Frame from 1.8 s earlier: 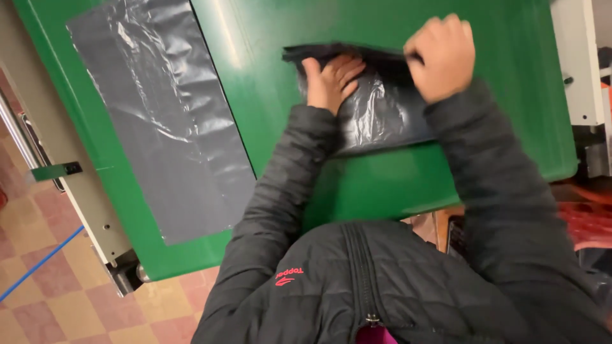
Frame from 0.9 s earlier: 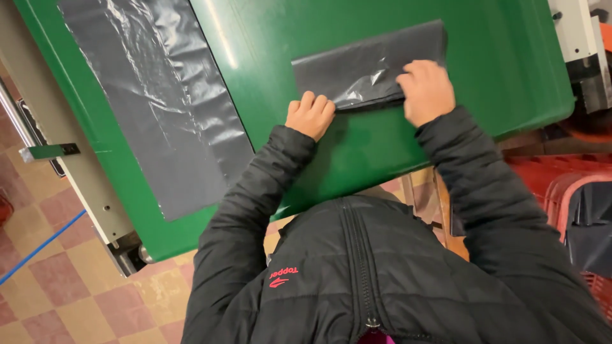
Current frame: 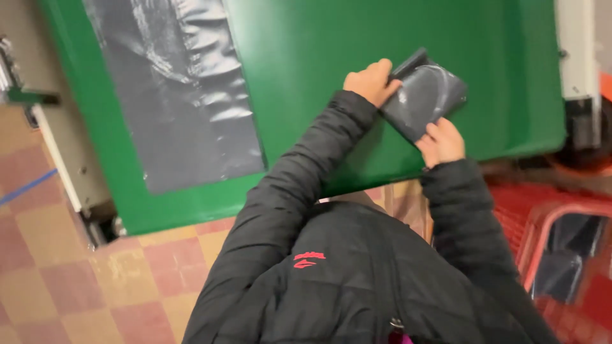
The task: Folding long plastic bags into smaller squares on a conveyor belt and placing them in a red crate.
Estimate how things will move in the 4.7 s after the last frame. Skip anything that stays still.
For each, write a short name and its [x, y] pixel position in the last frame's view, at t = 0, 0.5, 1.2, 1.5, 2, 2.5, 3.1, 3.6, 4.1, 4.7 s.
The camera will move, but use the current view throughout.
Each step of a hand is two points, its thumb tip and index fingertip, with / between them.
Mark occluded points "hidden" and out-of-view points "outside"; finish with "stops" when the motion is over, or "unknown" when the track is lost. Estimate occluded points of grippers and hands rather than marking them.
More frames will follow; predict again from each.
dark gray plastic bag: [425, 97] [383, 138] [383, 138] [383, 138] [383, 138] [383, 138] [383, 138] [383, 138] [383, 138] [408, 45]
dark gray plastic bag: [172, 76] [232, 83] [233, 78] [261, 108] [270, 116] [265, 121] [267, 117] [296, 122] [327, 127] [391, 56]
left hand: [397, 84]/[383, 72] [258, 178]/[240, 149] [184, 180]/[182, 174] [167, 138]/[168, 136] [177, 57]/[168, 58] [167, 101]/[205, 94] [216, 158]/[213, 155] [246, 113]/[243, 123] [290, 111]/[285, 105] [389, 25]/[374, 14]
right hand: [433, 130]/[437, 131] [294, 152]/[294, 128] [250, 164]/[245, 160] [291, 135]/[295, 129] [269, 54]/[272, 37] [256, 89]/[251, 86] [246, 151]/[233, 136] [295, 140]/[292, 135] [331, 132]/[344, 123] [408, 54]/[448, 33]

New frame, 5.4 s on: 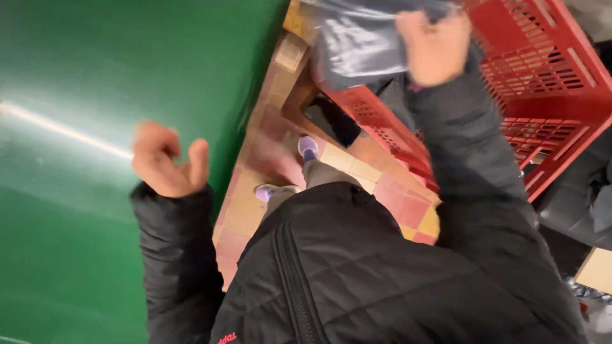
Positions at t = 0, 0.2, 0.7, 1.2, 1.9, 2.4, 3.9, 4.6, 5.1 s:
dark gray plastic bag: [368, 43] [488, 42] [448, 37] hidden hidden hidden hidden hidden hidden
dark gray plastic bag: [368, 38] [485, 42] [447, 37] hidden hidden hidden hidden hidden hidden
dark gray plastic bag: hidden hidden hidden hidden outside outside outside [6, 222] [1, 213]
left hand: [205, 135]/[172, 132] [236, 131]/[231, 140] [236, 144]/[236, 156] [199, 294]/[212, 294] outside outside/[92, 337] [192, 207]/[170, 199] [21, 187]/[20, 189] [28, 182]/[9, 185]
right hand: [397, 29]/[397, 13] [499, 51]/[514, 36] [455, 50]/[471, 50] [375, 37]/[377, 39] [217, 125]/[222, 127] [237, 109]/[241, 109] [202, 78]/[188, 50] [77, 75]/[92, 78] [75, 87]/[52, 70]

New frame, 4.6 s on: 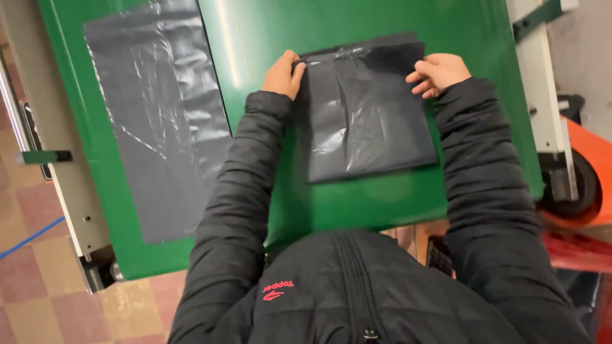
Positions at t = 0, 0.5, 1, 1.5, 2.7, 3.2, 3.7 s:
dark gray plastic bag: [365, 110] [368, 101] [379, 108] [390, 114] [372, 140] [364, 155] [364, 155]
dark gray plastic bag: [161, 119] [161, 119] [161, 119] [161, 119] [161, 119] [168, 114] [201, 151]
left hand: [303, 63]/[297, 60] [323, 71]/[317, 61] [285, 86]/[324, 82] [339, 160]/[332, 135] [318, 146]/[300, 131] [239, 191]/[229, 180] [182, 213]/[185, 205]
right hand: [421, 63]/[418, 71] [393, 57]/[401, 39] [414, 111]/[411, 105] [416, 136]/[412, 130] [388, 151]/[398, 141] [246, 187]/[243, 159] [294, 184]/[291, 180]

